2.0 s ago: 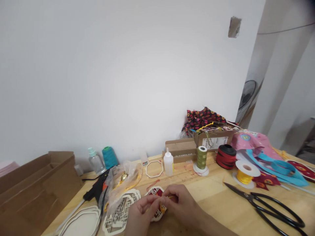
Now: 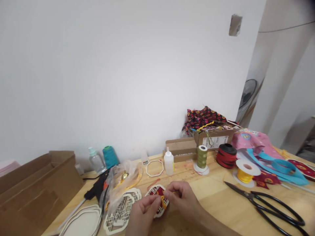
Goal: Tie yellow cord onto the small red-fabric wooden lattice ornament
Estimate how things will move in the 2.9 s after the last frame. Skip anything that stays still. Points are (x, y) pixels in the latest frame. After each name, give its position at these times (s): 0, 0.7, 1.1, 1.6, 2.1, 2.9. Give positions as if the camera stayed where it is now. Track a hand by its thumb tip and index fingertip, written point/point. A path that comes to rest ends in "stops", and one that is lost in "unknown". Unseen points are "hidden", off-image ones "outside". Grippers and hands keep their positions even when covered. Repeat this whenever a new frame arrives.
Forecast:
left hand: (162, 197)/(166, 196) (159, 195)/(161, 197) (161, 194)/(161, 202) (162, 197)/(161, 206) (160, 194)/(160, 201) (160, 196)/(159, 203)
right hand: (163, 191)/(165, 199) (162, 195)/(163, 200) (163, 193)/(160, 199) (162, 198)/(162, 205) (165, 188)/(165, 193) (163, 190)/(164, 196)

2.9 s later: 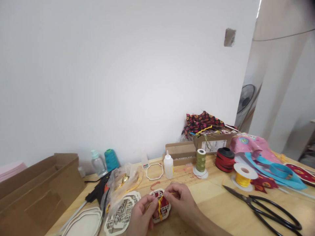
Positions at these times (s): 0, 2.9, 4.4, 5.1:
left hand: (160, 198)/(159, 205) (160, 199)/(164, 197) (167, 206)/(170, 209) (167, 205)/(170, 208)

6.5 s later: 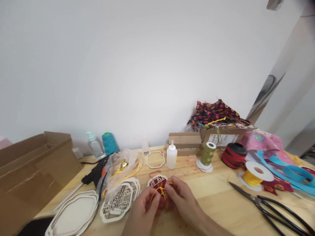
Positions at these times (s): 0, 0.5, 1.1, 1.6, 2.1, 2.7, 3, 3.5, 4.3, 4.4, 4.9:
length of yellow cord: (161, 190) (163, 193) (164, 194) (163, 197) (162, 193) (160, 192) (160, 194) (160, 193) (158, 192) stops
left hand: (161, 193)/(163, 200) (162, 193)/(164, 190) (165, 196)/(167, 195) (164, 196)/(167, 196) (162, 193)/(164, 198) (164, 195)/(165, 205) (163, 193)/(166, 205) (162, 190)/(163, 200) (159, 192)/(159, 193) (159, 192)/(159, 191) (160, 193)/(156, 184)
right hand: (167, 183)/(165, 191) (166, 187)/(165, 194) (165, 186)/(163, 192) (166, 185)/(165, 191) (169, 184)/(166, 190) (162, 195)/(158, 196) (163, 195)/(159, 197) (164, 194)/(160, 195) (163, 195)/(159, 196) (163, 195)/(159, 196) (163, 192)/(158, 196)

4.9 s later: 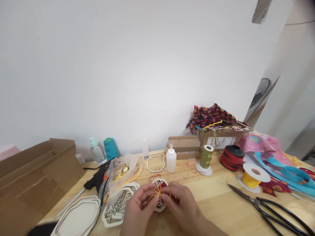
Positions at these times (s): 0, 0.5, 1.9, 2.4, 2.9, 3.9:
left hand: (160, 195)/(156, 187) (163, 197)/(160, 190) (165, 199)/(165, 196) (165, 198)/(167, 201) (164, 199)/(165, 201) (160, 195)/(163, 193)
right hand: (163, 195)/(158, 199) (165, 199)/(165, 199) (167, 189)/(163, 196) (166, 190)/(164, 201) (170, 180)/(170, 190) (170, 180)/(173, 191)

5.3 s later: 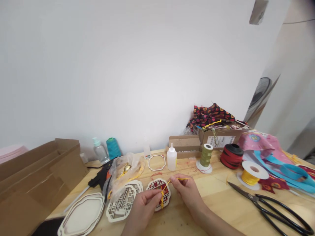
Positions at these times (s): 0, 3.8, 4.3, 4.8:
small wooden lattice ornament with red fabric: (158, 194) (160, 198) (160, 201) (159, 197)
right hand: (170, 176)/(170, 184) (176, 173)/(172, 169) (168, 191)/(166, 188) (166, 188)/(165, 192)

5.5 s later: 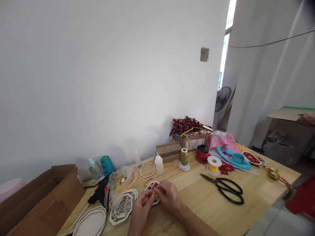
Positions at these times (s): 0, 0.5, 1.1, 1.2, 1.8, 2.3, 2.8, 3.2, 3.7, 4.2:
left hand: (155, 194)/(156, 191) (155, 196)/(157, 194) (158, 191)/(161, 188) (160, 187)/(163, 185) (158, 189)/(160, 187) (158, 189)/(160, 187) (158, 190)/(159, 189) (156, 189)/(158, 187) (155, 189)/(157, 192) (156, 189)/(157, 189)
right hand: (156, 188)/(155, 192) (156, 190)/(156, 195) (160, 184)/(160, 190) (162, 179)/(161, 185) (157, 184)/(158, 191) (159, 181)/(159, 188) (159, 183)/(161, 191) (163, 185)/(161, 187) (162, 190)/(159, 190) (161, 187)/(159, 187)

